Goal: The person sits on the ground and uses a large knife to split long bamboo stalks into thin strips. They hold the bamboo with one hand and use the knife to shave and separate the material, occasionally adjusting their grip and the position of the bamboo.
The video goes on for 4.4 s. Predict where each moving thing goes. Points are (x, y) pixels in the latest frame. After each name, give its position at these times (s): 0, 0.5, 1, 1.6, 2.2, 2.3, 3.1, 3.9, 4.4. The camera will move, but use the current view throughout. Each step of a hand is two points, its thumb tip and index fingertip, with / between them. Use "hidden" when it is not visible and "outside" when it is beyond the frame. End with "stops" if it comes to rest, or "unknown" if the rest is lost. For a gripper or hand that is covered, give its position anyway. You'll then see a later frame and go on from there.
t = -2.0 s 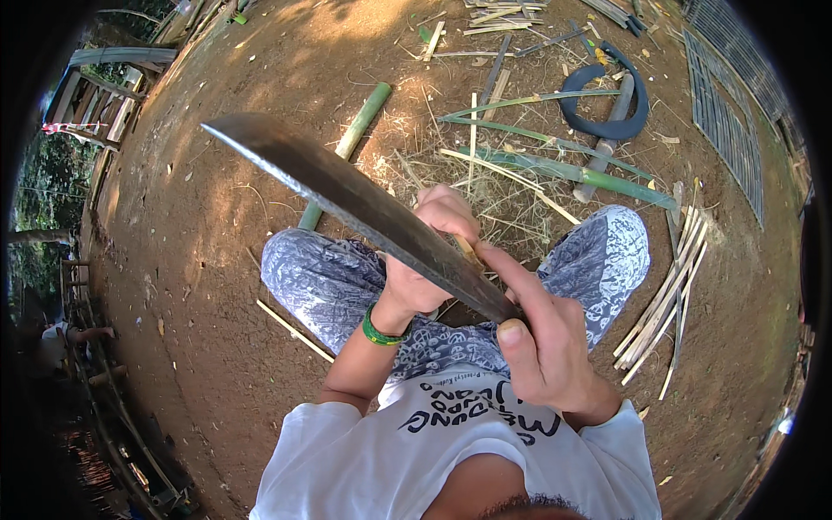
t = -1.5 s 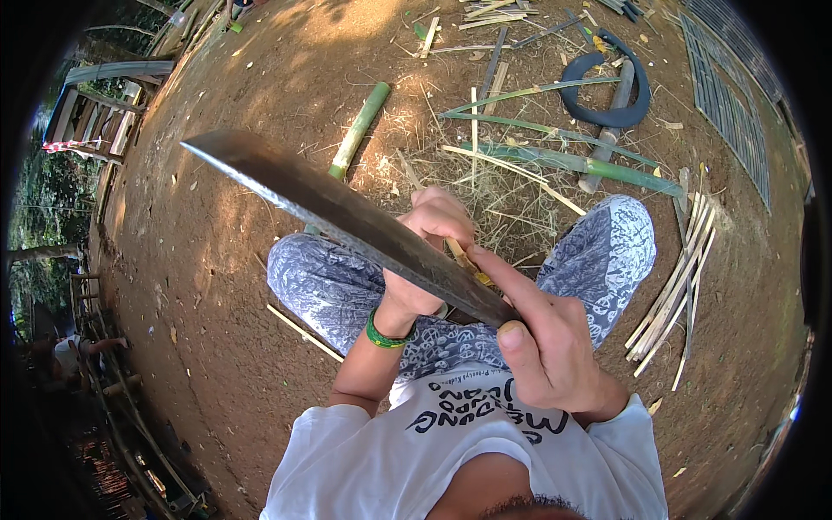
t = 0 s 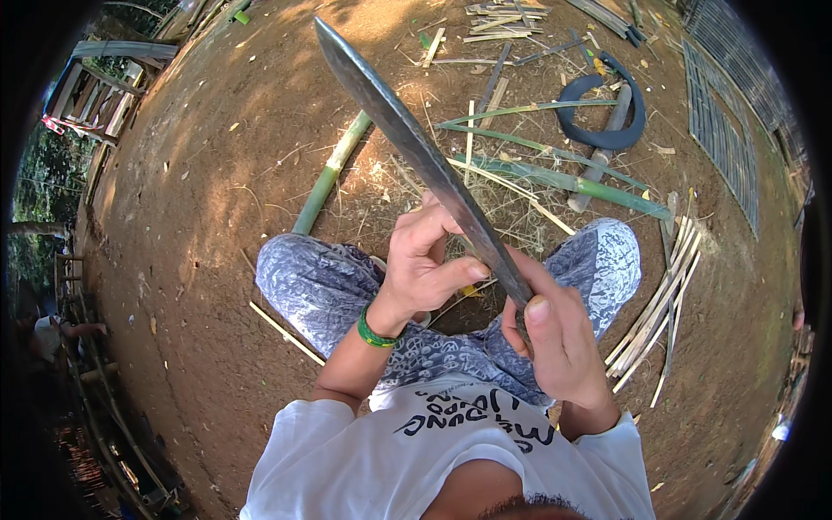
large machete: (429, 166) (488, 158) (454, 142) (501, 202) (485, 105) (483, 103) (517, 104) (528, 98) (549, 109)
green-backed bamboo strip: (463, 243) (488, 232) (462, 214) (432, 199) (455, 182) (472, 181) (501, 176) (514, 171) (509, 173)
left hand: (491, 273)/(473, 239) (523, 263)/(502, 233) (300, 194)/(271, 58) unknown
right hand: (530, 296)/(493, 246) (555, 292)/(524, 238) (544, 268)/(509, 218) (550, 252)/(512, 203) (560, 222)/(517, 197) (557, 223)/(511, 194) (572, 229)/(547, 186) (577, 219)/(547, 243) (582, 211)/(548, 266)

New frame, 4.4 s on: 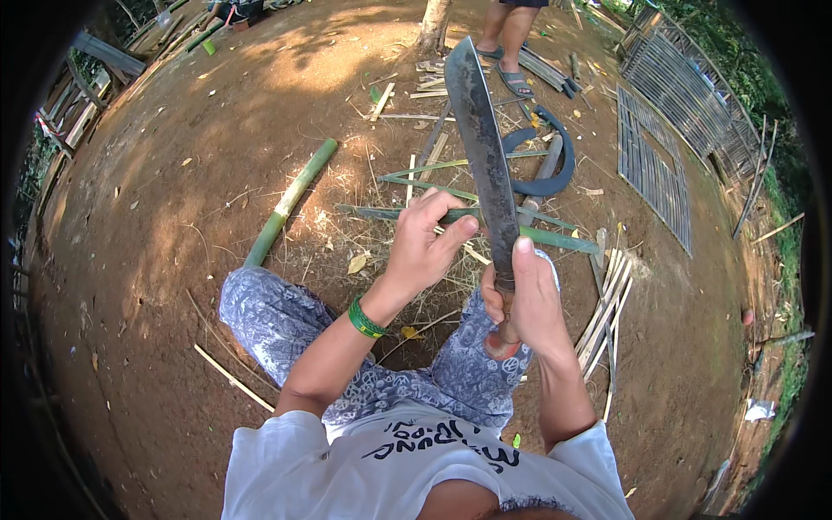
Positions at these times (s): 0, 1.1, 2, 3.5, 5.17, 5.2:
large machete: (489, 162) (485, 149) (451, 164) (340, 245) (333, 236) (338, 233)
green-backed bamboo strip: (455, 214) (457, 206) (425, 219) (391, 248) (378, 263) (375, 263)
left hand: (482, 221)/(463, 218) (483, 214)/(464, 211) (447, 235)/(426, 221) (419, 293)/(395, 261) (407, 309)/(378, 302) (404, 309)/(375, 302)
right hand: (515, 240)/(490, 288) (519, 227)/(492, 281) (490, 240)/(453, 242) (411, 308)/(408, 261) (385, 292)/(382, 270) (382, 293)/(378, 273)

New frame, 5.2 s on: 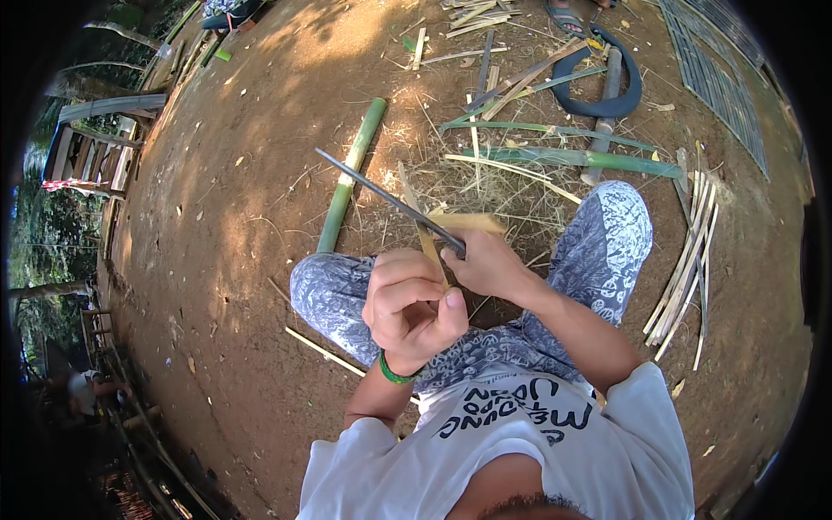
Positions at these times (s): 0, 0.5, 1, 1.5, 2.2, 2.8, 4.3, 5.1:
large machete: (397, 203) (386, 207) (415, 183) (424, 174) (406, 182) (344, 148) (407, 165) (415, 187)
green-backed bamboo strip: (426, 244) (403, 230) (417, 236) (418, 237) (408, 237) (302, 201) (296, 113) (289, 170)
pale inner bamboo strip: (465, 222) (461, 236) (512, 192) (531, 170) (514, 194) hidden hidden (392, 83)
left hand: (466, 290)/(432, 288) (438, 304)/(410, 306) (496, 287)/(471, 295) (510, 270)/(478, 296) (514, 258)/(474, 293) (275, 235)/(319, 266) (166, 69)/(213, 95) (151, 132)/(197, 159)
right hand: (454, 257)/(448, 235) (443, 252)/(437, 230) (454, 236)/(450, 224) (461, 220)/(463, 217) (449, 205)/(456, 206) (428, 204)/(440, 191) (410, 194)/(439, 202) (439, 217)/(458, 224)

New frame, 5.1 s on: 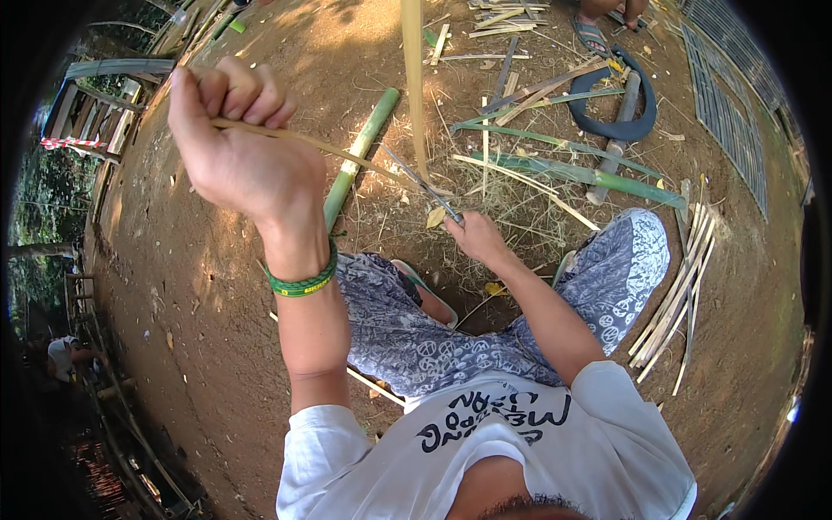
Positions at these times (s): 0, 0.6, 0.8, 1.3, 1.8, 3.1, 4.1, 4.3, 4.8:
large machete: (424, 186) (408, 195) (409, 199) (383, 172) (394, 187) (396, 179) (431, 197) stops
green-backed bamboo strip: (318, 146) (342, 182) (335, 194) (337, 184) (340, 190) (360, 186) (374, 189) (371, 182) (377, 179)
pale inner bamboo strip: (413, 78) (300, 120) (284, 153) (313, 104) (283, 169) (297, 143) (377, 86) (456, 107) (412, 92)
left hand: (170, 80)/(216, 118) (162, 153)/(203, 194) (149, 190)/(190, 225) (144, 186)/(188, 225) (137, 197)/(192, 227) (238, 220)/(306, 202) (235, 229)/(303, 212) (232, 210)/(297, 198) (241, 204)/(307, 190)
right hand: (445, 218)/(462, 228) (432, 230)/(446, 237) (432, 231)/(445, 238) (409, 224)/(423, 237) (428, 230)/(440, 239) (425, 229)/(441, 239) (447, 233)/(461, 247) (440, 229)/(455, 244) (446, 226)/(458, 233)

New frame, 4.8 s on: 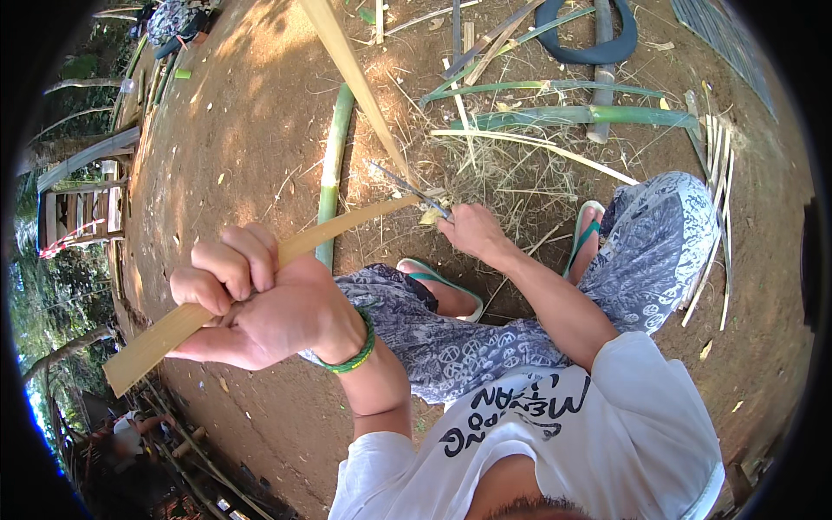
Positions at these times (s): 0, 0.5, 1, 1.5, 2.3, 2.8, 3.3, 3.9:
large machete: (413, 190) (435, 194) (434, 190) (438, 198) (415, 197) (428, 200) (453, 195) (454, 191)
pale inner bamboo strip: (354, 78) (415, 80) (292, 85) (255, 96) (358, 88) (365, 87) (251, 122) (295, 79)
left hand: (158, 358)/(219, 300) (169, 366)/(229, 313) (173, 360)/(232, 315) (173, 356)/(230, 313) (182, 366)/(232, 324) (174, 357)/(226, 317) (166, 350)/(217, 312) (153, 334)/(205, 301)
right hand: (441, 218)/(457, 220) (454, 216)/(469, 221) (455, 223)/(468, 225) (450, 221)/(462, 224) (451, 225)/(462, 223) (457, 222)/(465, 222) (472, 215)/(482, 214) (482, 214)/(490, 212)

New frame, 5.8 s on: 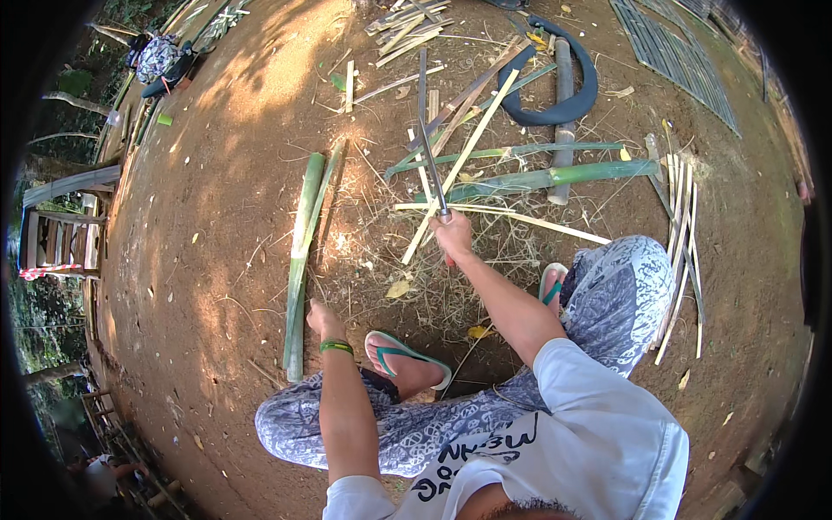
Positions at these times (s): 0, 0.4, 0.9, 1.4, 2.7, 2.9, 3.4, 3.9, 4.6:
large machete: (430, 162) (485, 142) (476, 143) (453, 162) (430, 104) (433, 105) (464, 133) (447, 196) (452, 273)
green-backed bamboo strip: (313, 221) (335, 241) stops
pale inner bamboo strip: (462, 162) (478, 146) (377, 185) (309, 234) (333, 230) stops
tan bamboo slat: (471, 91) (471, 91) (471, 91) (471, 91) (471, 91) (473, 96) (459, 120) (444, 189) (430, 297)
left hand: (319, 294)/(321, 298) (433, 242)/(424, 230) (303, 264)/(305, 279) (338, 345)/(342, 342) (426, 295)/(419, 287) (424, 293)/(417, 285) (417, 291)/(411, 283) (237, 309)/(252, 318) (422, 374)/(415, 358)
right hand: (432, 221)/(442, 227) (468, 184)/(474, 192) (459, 187)/(466, 198) (447, 210)/(455, 215) (426, 134)/(438, 131) (433, 134)/(441, 131) (440, 178)/(447, 171) (418, 266)/(427, 258) (438, 369)/(435, 351)

